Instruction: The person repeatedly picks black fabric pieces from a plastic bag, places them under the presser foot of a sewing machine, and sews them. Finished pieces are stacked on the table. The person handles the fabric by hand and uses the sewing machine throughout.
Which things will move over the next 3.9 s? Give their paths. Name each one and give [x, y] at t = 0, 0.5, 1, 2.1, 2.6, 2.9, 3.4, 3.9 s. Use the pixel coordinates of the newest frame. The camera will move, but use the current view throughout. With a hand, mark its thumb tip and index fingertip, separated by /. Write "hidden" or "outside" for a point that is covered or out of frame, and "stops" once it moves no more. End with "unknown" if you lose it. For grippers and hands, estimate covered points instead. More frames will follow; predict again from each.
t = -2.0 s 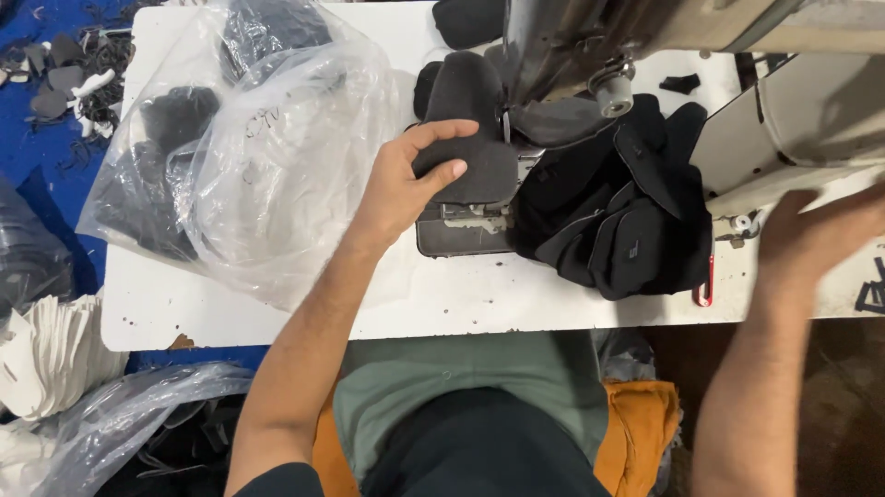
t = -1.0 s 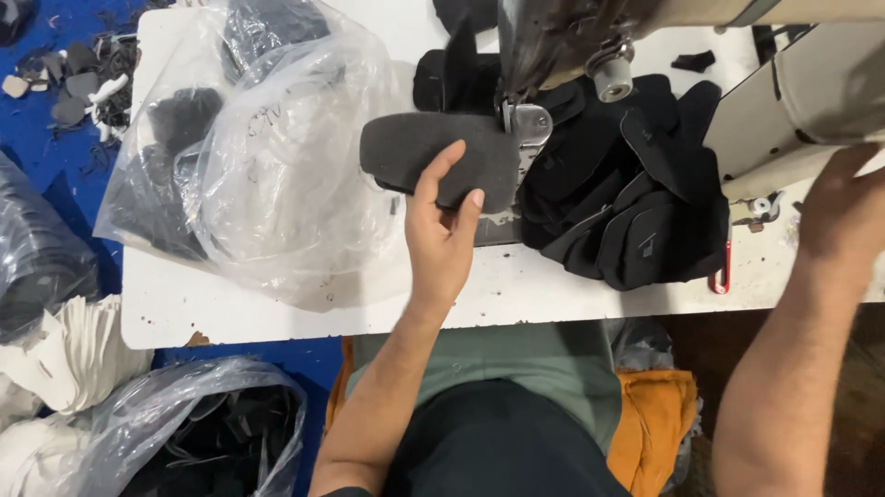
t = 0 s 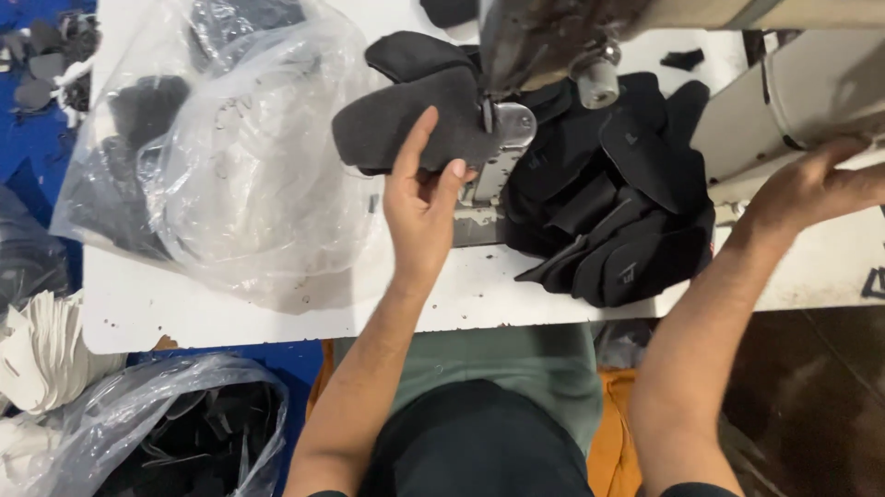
dark grey fabric piece: [412, 124] [444, 124] [444, 124] [444, 124] [418, 120] [433, 162] [451, 167] [449, 136]
pile of black fabric pieces: [608, 193] [634, 179] [651, 166] [615, 172] stops
left hand: [460, 163]/[433, 114] [564, 283]/[531, 204] [584, 191]/[585, 142] [413, 185]/[362, 149] [410, 149]/[405, 116] [435, 217]/[437, 190] [465, 215]/[461, 179] [450, 183]/[451, 151]
right hand: [859, 141]/outside [629, 280]/[683, 259] [647, 178]/[692, 143] [771, 200]/[815, 173] [866, 155]/[879, 119] [862, 166]/outside [860, 141]/[868, 121] [845, 162]/outside

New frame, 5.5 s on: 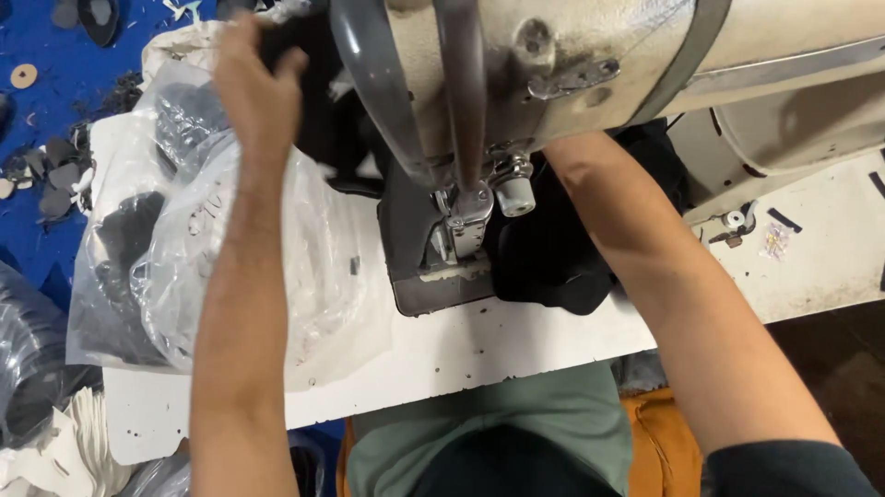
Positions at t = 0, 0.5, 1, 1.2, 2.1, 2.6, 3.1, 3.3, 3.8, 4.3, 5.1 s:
pile of black fabric pieces: [560, 242] [560, 242] [588, 223] [587, 235] [602, 233] [606, 225] [609, 210] [610, 215] [611, 207] [602, 208] [574, 219]
bunch of sewn dark fabric pieces: [321, 90] [350, 107] [361, 131] stops
black fabric piece with logo: hidden hidden hidden hidden hidden hidden hidden hidden [529, 324] [504, 328] [506, 327]
left hand: [312, 66]/[284, 43] [324, 104]/[293, 69] [601, 366]/[625, 334] [609, 382]/[641, 337] [608, 371]/[636, 329] [595, 309]/[602, 253] [586, 257]/[577, 201] [580, 257]/[572, 206] [505, 345]/[506, 319] [470, 334]/[473, 313] [474, 336]/[476, 316]

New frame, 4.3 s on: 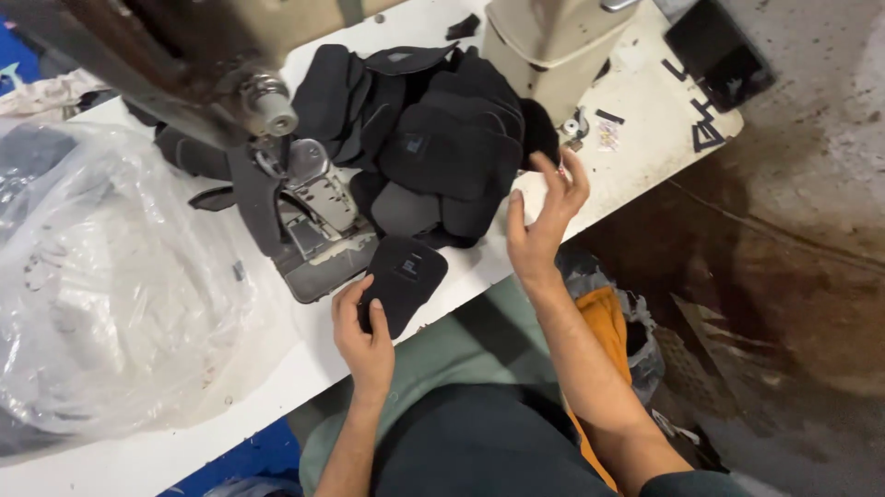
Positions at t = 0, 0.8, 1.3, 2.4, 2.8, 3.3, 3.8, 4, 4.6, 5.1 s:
pile of black fabric pieces: [436, 138] [412, 153] [427, 143] stops
black fabric piece with logo: [402, 282] [402, 279] [398, 292] [390, 267] [376, 275] [382, 271] [385, 273] [385, 266] [373, 271] [417, 282]
clear plastic bag: [111, 297] [111, 297] [111, 297] [131, 303] [136, 346] [174, 308] [190, 309] [157, 338] [165, 388] [104, 356]
dark grey fabric piece: hidden hidden hidden hidden outside outside outside outside [46, 426] [50, 389]
left hand: [373, 299]/[367, 278] [376, 299]/[370, 280] [375, 298]/[366, 281] [63, 307]/outside [4, 368]/outside [127, 326]/[129, 311] [196, 290]/[186, 265] [224, 297]/[219, 282] [255, 315]/[246, 299] [326, 307]/[295, 273]
right hand: [513, 189]/[526, 159] [457, 132]/[427, 121] [423, 269]/[388, 237] [412, 263]/[416, 248] [394, 270]/[396, 255] [406, 269]/[411, 254] [408, 272]/[412, 256] [410, 267]/[415, 252] [408, 271]/[404, 252] [410, 278]/[395, 259]

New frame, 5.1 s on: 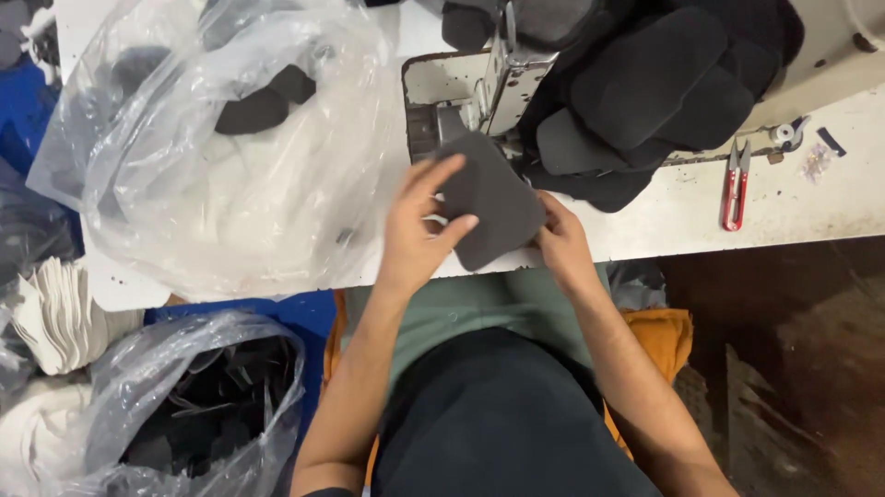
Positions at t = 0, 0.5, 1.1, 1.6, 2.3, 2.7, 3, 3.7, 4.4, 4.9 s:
black fabric piece with logo: [532, 228] [524, 214] [522, 209] hidden hidden hidden hidden hidden hidden hidden
dark grey fabric piece: [484, 200] [497, 191] [497, 190] [489, 188] [481, 6] outside outside outside [443, 38] [430, 11]
left hand: [462, 212]/[452, 163] [468, 206]/[468, 185] [468, 205]/[466, 185] [473, 241]/[477, 212] [472, 109]/[473, 43] [456, 91]/[467, 36] [461, 97]/[469, 34] [468, 58]/outside [492, 105]/[470, 47] [488, 72]/[460, 16]
right hand: [529, 221]/[521, 194] [530, 221]/[519, 201] [520, 219]/[514, 202] [521, 217]/[511, 202] [535, 68]/outside outside outside outside outside outside

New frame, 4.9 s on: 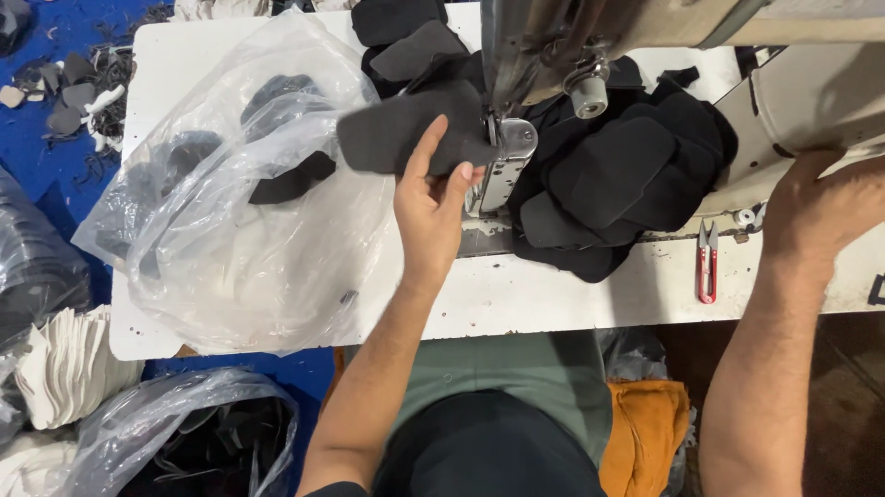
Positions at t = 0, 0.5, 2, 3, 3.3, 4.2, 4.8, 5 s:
dark grey fabric piece: [415, 131] [457, 199] [443, 124] stops
black fabric piece with logo: hidden hidden hidden [620, 164] [630, 166] [666, 217] [602, 251] [589, 261]
left hand: [469, 166]/[447, 123] [545, 276]/[481, 197] [463, 278]/[429, 237] [458, 274]/[438, 240] [454, 271]/[437, 241] [284, 217]/[280, 196] [283, 205]/[281, 187] [286, 196]/[286, 190]
right hand: [841, 161]/[848, 135] [829, 159]/[821, 134] [512, 87]/[497, 63] [650, 228]/[586, 182] [586, 228]/[618, 170] [722, 241]/[724, 230] [636, 279]/[650, 260] [625, 285]/[635, 262]

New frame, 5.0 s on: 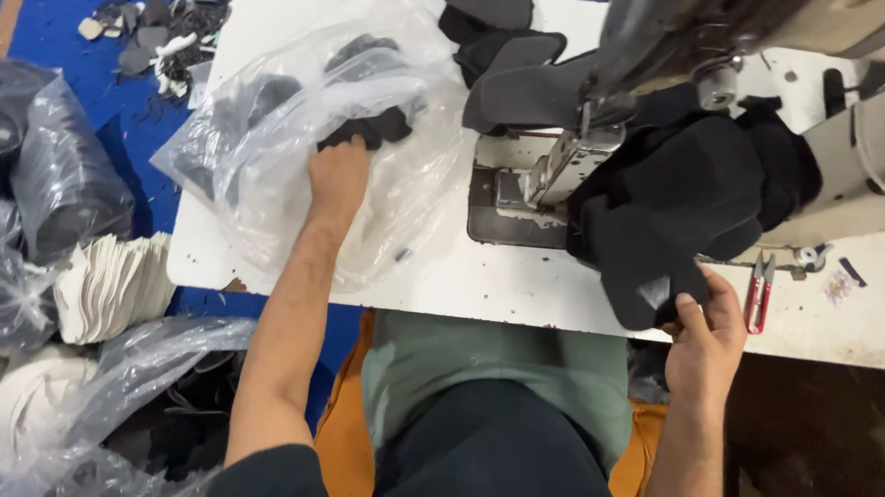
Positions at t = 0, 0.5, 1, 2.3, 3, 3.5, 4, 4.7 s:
black fabric piece with logo: [650, 269] [522, 264] [551, 263] hidden hidden hidden hidden hidden
dark grey fabric piece: [351, 135] [420, 201] [525, 248] [536, 254] [571, 161] [582, 115] [584, 113] [551, 138]
left hand: [354, 155]/[355, 150] [415, 246]/[410, 236] [507, 293]/[507, 270] [511, 282]/[515, 254] [559, 212]/[558, 159] [549, 164]/[558, 126] [551, 159]/[563, 123] [539, 178]/[532, 136]
right hand: [685, 300]/[699, 278] [569, 283]/[569, 268] [545, 288]/[543, 267] [549, 289]/[542, 275] [594, 193]/[625, 137] [812, 184]/[829, 138] outside outside

